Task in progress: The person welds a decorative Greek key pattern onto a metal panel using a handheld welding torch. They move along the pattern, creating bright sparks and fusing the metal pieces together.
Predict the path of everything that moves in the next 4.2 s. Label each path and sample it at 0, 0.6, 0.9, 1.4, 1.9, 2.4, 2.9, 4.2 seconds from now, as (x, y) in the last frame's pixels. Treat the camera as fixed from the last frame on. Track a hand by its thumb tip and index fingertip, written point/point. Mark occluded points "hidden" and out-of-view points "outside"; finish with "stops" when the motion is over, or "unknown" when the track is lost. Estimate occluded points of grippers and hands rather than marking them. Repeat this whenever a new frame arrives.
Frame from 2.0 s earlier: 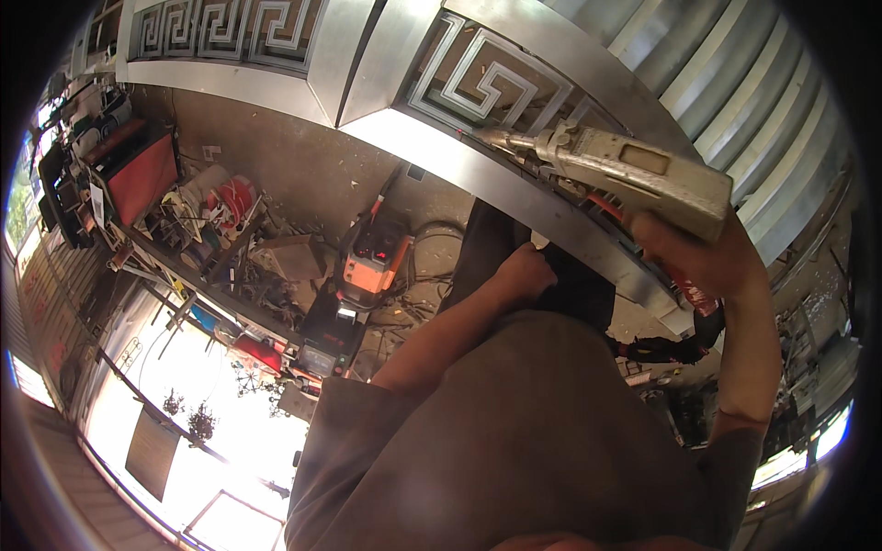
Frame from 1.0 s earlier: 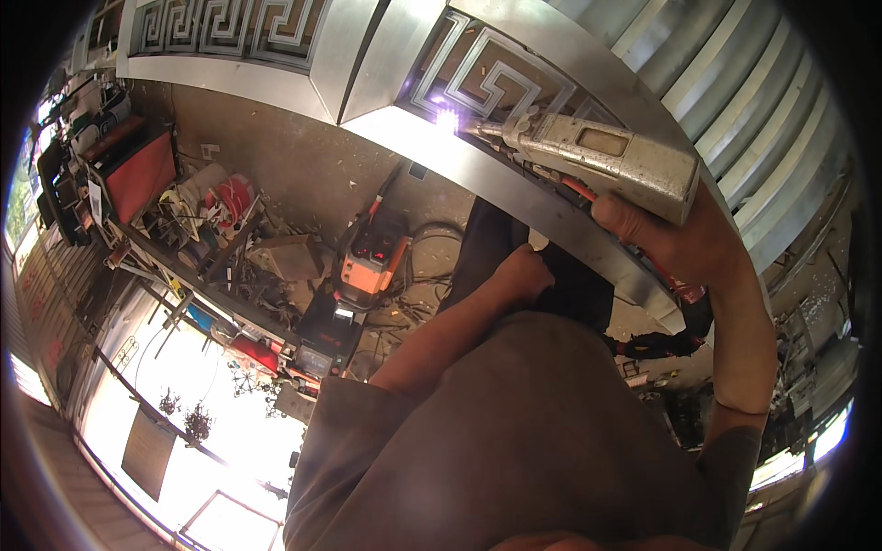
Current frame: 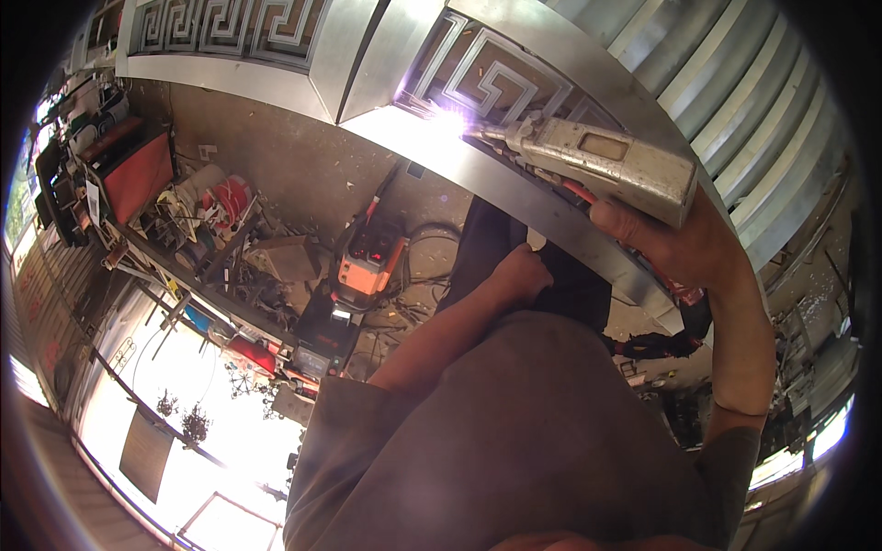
silver handheld welding torch: (602, 160) (611, 168) (654, 173) (617, 160) (606, 162) (605, 164) (790, 279) (498, 244)
left hand: (534, 288)/(537, 290) (535, 287)/(536, 290) (534, 286)/(538, 288) (534, 288)/(538, 290) (536, 288)/(538, 289) (538, 286)/(538, 289) (524, 282)/(530, 282) (253, 97)/(259, 94)
right hand: (593, 217)/(594, 160) (601, 225)/(597, 166) (640, 221)/(638, 173) (611, 218)/(605, 173) (600, 217)/(596, 167) (601, 217)/(594, 164) (759, 366)/(772, 303) (475, 298)/(527, 217)

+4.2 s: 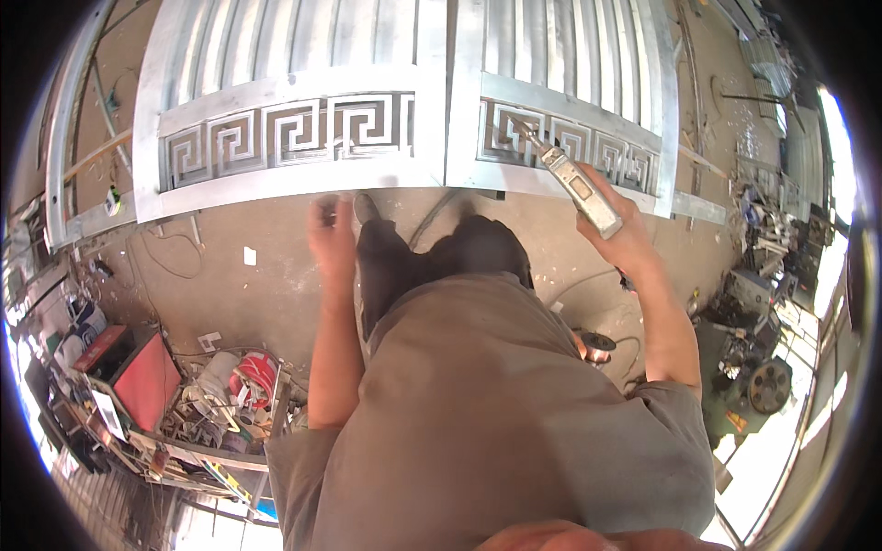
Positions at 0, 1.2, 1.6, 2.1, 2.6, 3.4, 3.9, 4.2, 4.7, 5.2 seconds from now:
silver handheld welding torch: (576, 186) (415, 146) (418, 144) (422, 140) (423, 138) (429, 137) (424, 138) (424, 135) (427, 128) (429, 127)
left hand: (344, 199)/(340, 200) (340, 143)/(326, 139) stops
right hand: (582, 222)/(580, 165) (443, 176)/(411, 116) (444, 174)/(413, 116) (440, 170)/(413, 112) (438, 171)/(414, 110) (451, 162)/(419, 110) (442, 167)/(413, 110) (444, 163)/(413, 107) stops

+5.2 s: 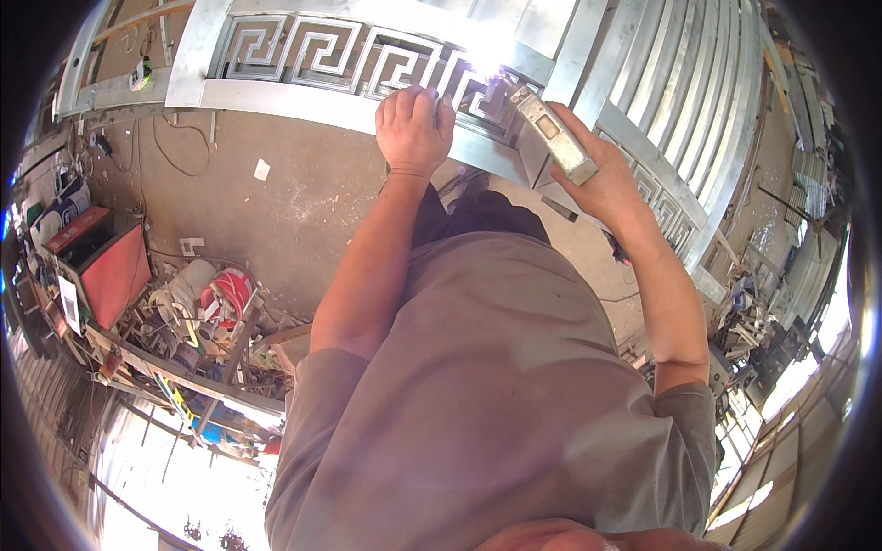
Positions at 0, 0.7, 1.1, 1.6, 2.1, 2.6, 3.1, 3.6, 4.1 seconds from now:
silver handheld welding torch: (551, 131) (555, 134) (556, 135) (561, 165) (532, 142) (549, 137) (548, 135) (551, 135) (558, 142)
left hand: (445, 101)/(434, 94) (445, 100)/(434, 95) (445, 101)/(433, 95) (444, 104)/(435, 98) (458, 117)/(451, 100) (460, 118)/(451, 104) stops
right hand: (554, 168)/(551, 103) (560, 172)/(556, 107) (558, 170)/(560, 106) (561, 198)/(563, 132) (538, 183)/(535, 111) (555, 175)/(551, 108) (556, 172)/(551, 106) (555, 173)/(553, 105) (563, 183)/(560, 117)

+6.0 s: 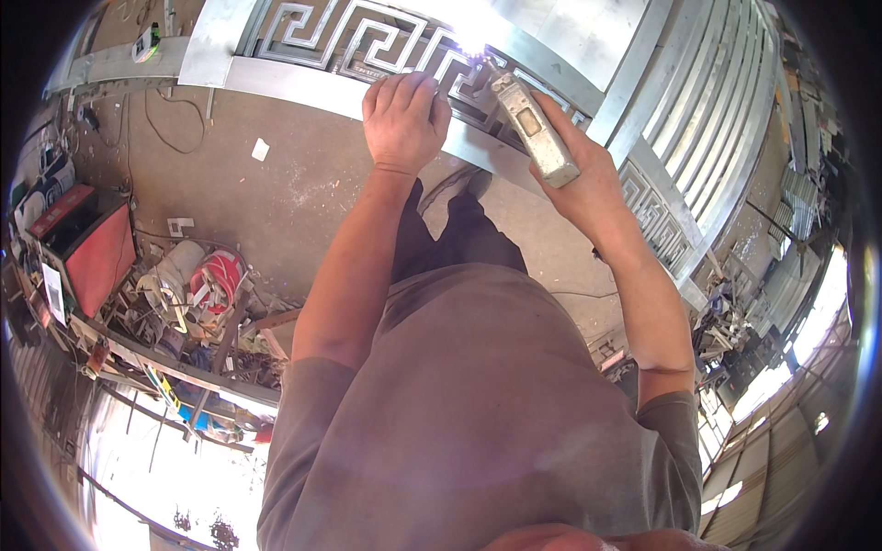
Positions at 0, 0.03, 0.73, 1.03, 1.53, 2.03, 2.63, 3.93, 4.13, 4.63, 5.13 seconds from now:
right hand: (526, 162)/(538, 93) (527, 163)/(538, 93) (543, 170)/(545, 95) (543, 179)/(544, 104) (536, 172)/(537, 96) (537, 169)/(536, 94) (538, 169)/(540, 95) (545, 174)/(545, 100) (545, 168)/(545, 98) stops

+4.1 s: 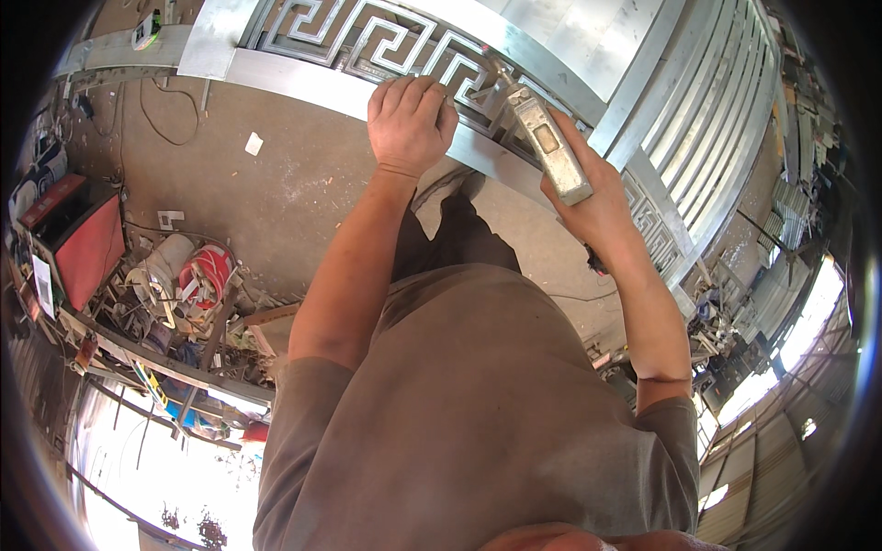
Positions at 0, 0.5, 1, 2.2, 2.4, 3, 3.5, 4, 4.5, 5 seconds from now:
silver handheld welding torch: (547, 141) (546, 137) (548, 137) (548, 137) (549, 135) (547, 136) (551, 144) (555, 152) (501, 121) (475, 95)
left hand: (445, 98)/(443, 87) (444, 98)/(442, 89) (442, 97)/(441, 90) (445, 100)/(442, 88) (445, 99)/(442, 89) (443, 98)/(442, 92) (443, 98)/(442, 92) (443, 101)/(441, 89) (386, 69)/(381, 60) (388, 60)/(382, 57)

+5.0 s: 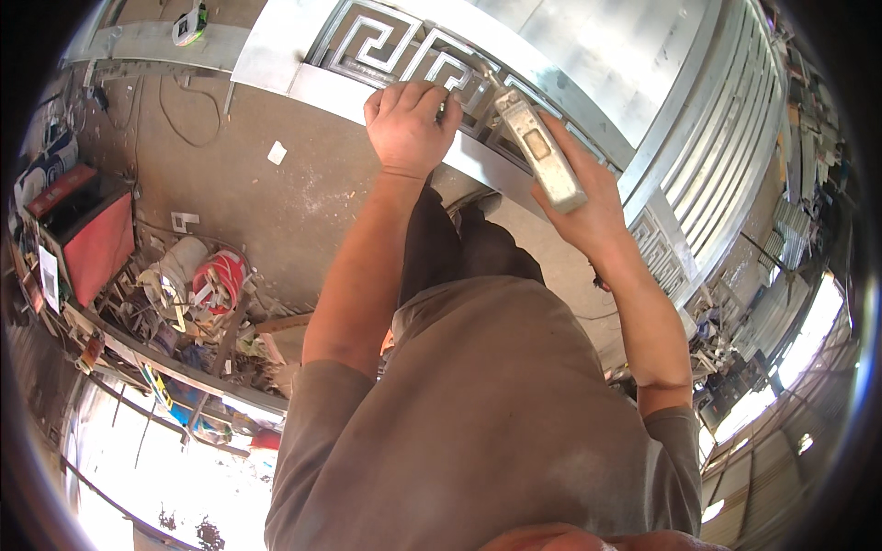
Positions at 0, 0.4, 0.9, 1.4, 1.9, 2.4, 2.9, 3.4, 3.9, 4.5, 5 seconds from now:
silver handheld welding torch: (536, 145) (540, 212) (516, 127) (518, 129) (516, 132) (516, 132) (519, 133) (523, 136) (520, 134) (528, 127) (526, 128)
left hand: (450, 96)/(445, 92) (397, 70)/(391, 64) (400, 70)/(394, 64) (399, 69)/(395, 63) stops
right hand: (539, 190)/(543, 119) (541, 250)/(551, 173) (521, 177)/(525, 97) (526, 177)/(525, 99) (525, 175)/(525, 100) (526, 168)/(524, 100) (527, 174)/(528, 103) (530, 182)/(533, 108) (526, 178)/(525, 102) (532, 173)/(534, 97) (527, 174)/(531, 96)

